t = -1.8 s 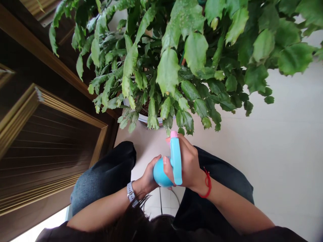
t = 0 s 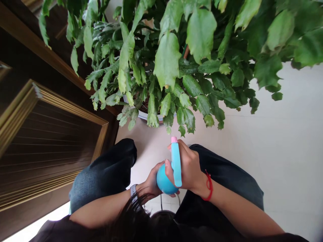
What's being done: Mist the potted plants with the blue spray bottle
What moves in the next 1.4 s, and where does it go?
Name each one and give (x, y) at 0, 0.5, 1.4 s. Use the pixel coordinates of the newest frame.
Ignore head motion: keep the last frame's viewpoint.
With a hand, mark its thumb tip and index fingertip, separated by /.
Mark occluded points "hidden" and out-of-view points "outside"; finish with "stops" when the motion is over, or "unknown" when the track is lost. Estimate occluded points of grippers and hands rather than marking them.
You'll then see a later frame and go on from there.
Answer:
right hand: (170, 162)/(169, 154) (170, 164)/(169, 157) (167, 168)/(166, 156)

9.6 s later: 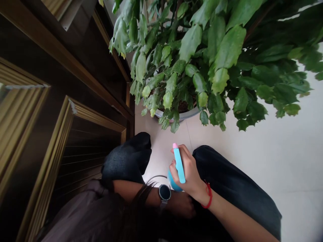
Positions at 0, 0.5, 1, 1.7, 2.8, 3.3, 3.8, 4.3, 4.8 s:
blue spray bottle: (176, 172) (180, 173) (176, 161) (174, 169) (170, 180) (170, 182) (163, 168) (147, 163) (144, 159)
right hand: (174, 163)/(172, 158) (179, 161)/(177, 155) (171, 151)/(170, 145) (176, 160)/(174, 122) (173, 189)/(186, 145) (161, 204)/(173, 154) (151, 175)/(152, 140) (129, 163)/(133, 135) (130, 152)/(132, 133)

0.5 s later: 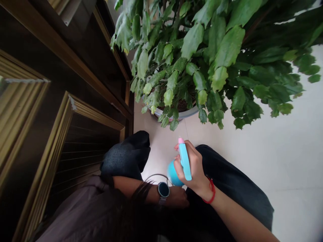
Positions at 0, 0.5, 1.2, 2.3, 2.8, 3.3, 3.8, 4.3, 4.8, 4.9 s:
blue spray bottle: (179, 169) (175, 158) (173, 165) (170, 175) (169, 177) (162, 164) (147, 159) (144, 156) stops
right hand: (178, 158)/(176, 152) (171, 147)/(170, 141) (176, 154)/(175, 119) (173, 181)/(188, 138) (162, 195)/(174, 147) (152, 168)/(154, 135) (130, 158)/(134, 131) (130, 148)/(133, 129) (129, 151)/(130, 131) (130, 151)/(131, 132)

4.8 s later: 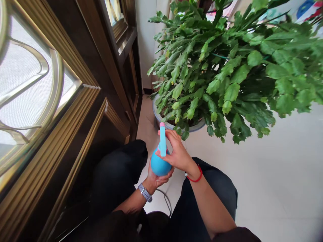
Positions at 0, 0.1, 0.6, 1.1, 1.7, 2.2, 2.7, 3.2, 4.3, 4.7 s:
blue spray bottle: (161, 158) (161, 159) (164, 164) (170, 166) (173, 168) (172, 170) (162, 163) (163, 161) (181, 160) (181, 161)
left hand: (153, 155)/(169, 171) (153, 155)/(169, 173) (156, 158)/(171, 174) (161, 158)/(176, 175) (167, 156)/(170, 148) (185, 159)/(183, 152) (172, 146)/(172, 145) (170, 145)/(171, 145) (194, 145)/(192, 143) (195, 145)/(192, 144)
right hand: (155, 150)/(157, 134) (155, 150)/(156, 135) (161, 158)/(163, 142) (171, 158)/(174, 144) (169, 175)/(173, 160) (166, 172)/(170, 155) (157, 180)/(165, 161) (158, 177)/(165, 159) (172, 171)/(179, 157) (172, 172)/(178, 159)

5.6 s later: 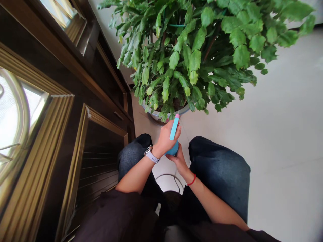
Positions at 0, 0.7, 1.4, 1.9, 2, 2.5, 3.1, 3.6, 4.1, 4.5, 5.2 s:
blue spray bottle: (173, 143) (172, 140) (169, 140) (165, 138) (164, 138) (163, 140) (158, 136) (150, 134) (152, 135) (154, 139) (167, 144)
left hand: (180, 126)/(180, 126) (175, 124)/(175, 123) (171, 126)/(173, 124) (163, 124)/(166, 122) (163, 122)/(165, 120) (160, 120)/(163, 118) (149, 115)/(154, 112) (143, 113)/(148, 114) (144, 114)/(148, 115) (151, 118)/(153, 119) (170, 125)/(170, 125)
right hand: (166, 154)/(173, 141) (166, 153)/(175, 138) (164, 153)/(175, 138) (168, 149)/(174, 135) (174, 146)/(174, 136) (176, 143)/(161, 143) (175, 141)/(158, 143) (166, 144)/(153, 147) (154, 174)/(154, 169) (159, 191)/(155, 187) (160, 189)/(157, 185)

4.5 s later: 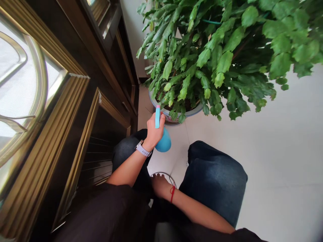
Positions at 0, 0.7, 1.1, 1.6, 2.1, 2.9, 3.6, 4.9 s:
blue spray bottle: (162, 136) (174, 143) (183, 144) (195, 144) (199, 142) (196, 138) (182, 135) (172, 141)
left hand: (163, 114)/(163, 115) (181, 125)/(180, 124) (192, 127)/(190, 127) (201, 127)/(199, 128) (207, 135)/(207, 131) (203, 131)/(204, 129) (187, 126)/(187, 121) (172, 121)/(171, 121)
right hand: (155, 187)/(152, 183) (157, 185)/(153, 181) (160, 184)/(157, 180) (163, 182)/(161, 179) (162, 182)/(160, 179) (161, 182)/(159, 179) (158, 182)/(156, 179) (155, 182)/(152, 179)

